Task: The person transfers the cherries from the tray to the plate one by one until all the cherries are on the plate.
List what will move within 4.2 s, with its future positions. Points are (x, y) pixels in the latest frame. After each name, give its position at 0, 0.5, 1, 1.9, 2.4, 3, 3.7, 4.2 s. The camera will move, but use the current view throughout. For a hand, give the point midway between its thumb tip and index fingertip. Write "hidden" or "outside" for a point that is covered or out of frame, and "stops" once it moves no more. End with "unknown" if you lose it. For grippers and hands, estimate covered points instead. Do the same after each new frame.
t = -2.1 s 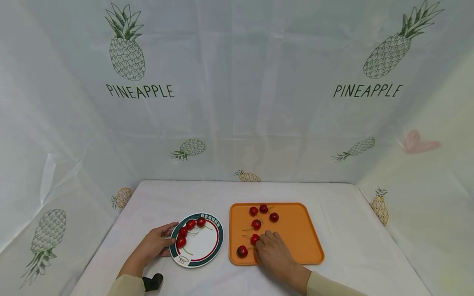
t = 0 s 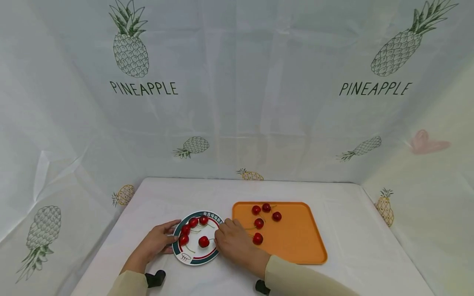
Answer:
red cherry: (204, 241) (191, 246) (188, 250) stops
right hand: (218, 243) (205, 247) (203, 249) (209, 241) (236, 227) (267, 217) stops

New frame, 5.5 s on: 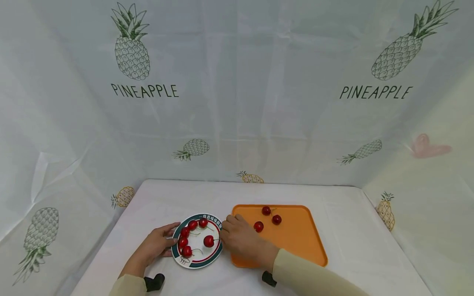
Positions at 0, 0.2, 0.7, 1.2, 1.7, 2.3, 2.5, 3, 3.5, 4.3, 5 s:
red cherry: (209, 241) (198, 251) (195, 257) stops
right hand: (223, 244) (213, 254) (208, 257) (209, 258) (210, 257) (245, 232) (251, 235) (249, 243) (251, 253) (271, 259) (274, 255)

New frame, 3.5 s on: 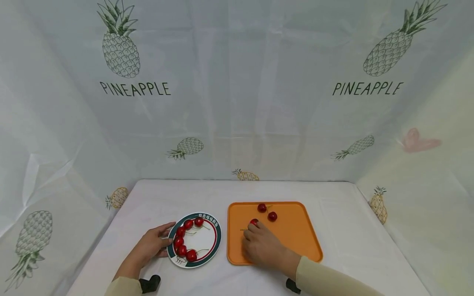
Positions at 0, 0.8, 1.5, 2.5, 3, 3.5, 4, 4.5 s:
red cherry: hidden (254, 242) (254, 243) (207, 247) (204, 252) stops
right hand: (247, 250) (267, 256) (269, 251) (218, 246) (216, 249) stops

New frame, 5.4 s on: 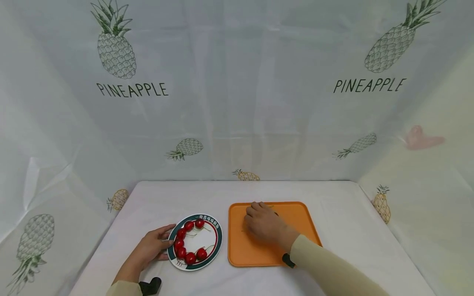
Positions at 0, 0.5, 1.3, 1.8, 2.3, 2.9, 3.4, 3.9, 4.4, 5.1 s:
red cherry: hidden hidden (254, 227) (254, 226) (253, 229) (227, 230) (213, 246) stops
right hand: (250, 227) (247, 239) (269, 234) (269, 227) (268, 226) (238, 223) (219, 237) (215, 239) (213, 240) (221, 231)

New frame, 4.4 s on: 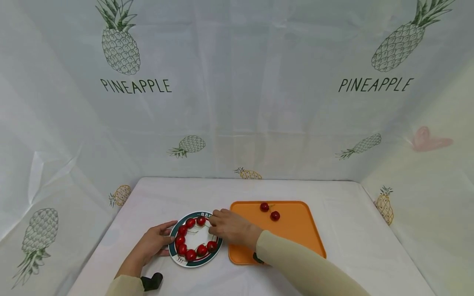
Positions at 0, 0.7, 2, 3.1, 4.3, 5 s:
dark red cherry: (264, 207) (264, 207) (264, 207) (263, 208) (223, 230) (214, 238)
right hand: (214, 238) (222, 230) (281, 206) (277, 206) (231, 223) (219, 232)

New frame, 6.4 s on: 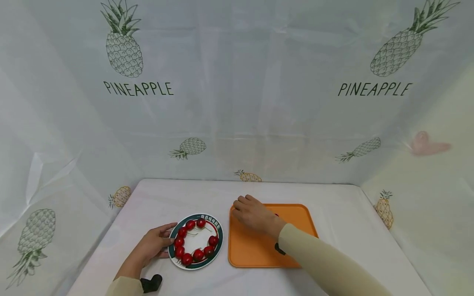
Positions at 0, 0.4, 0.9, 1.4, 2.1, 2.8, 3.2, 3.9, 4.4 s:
dark red cherry: (276, 215) (276, 215) (276, 215) (274, 218) (269, 220) (249, 219) (221, 219) (209, 223) (207, 224)
right hand: (238, 218) (265, 205) (277, 206) (275, 211) (278, 217) (262, 221) (233, 224) (218, 229) (217, 232)

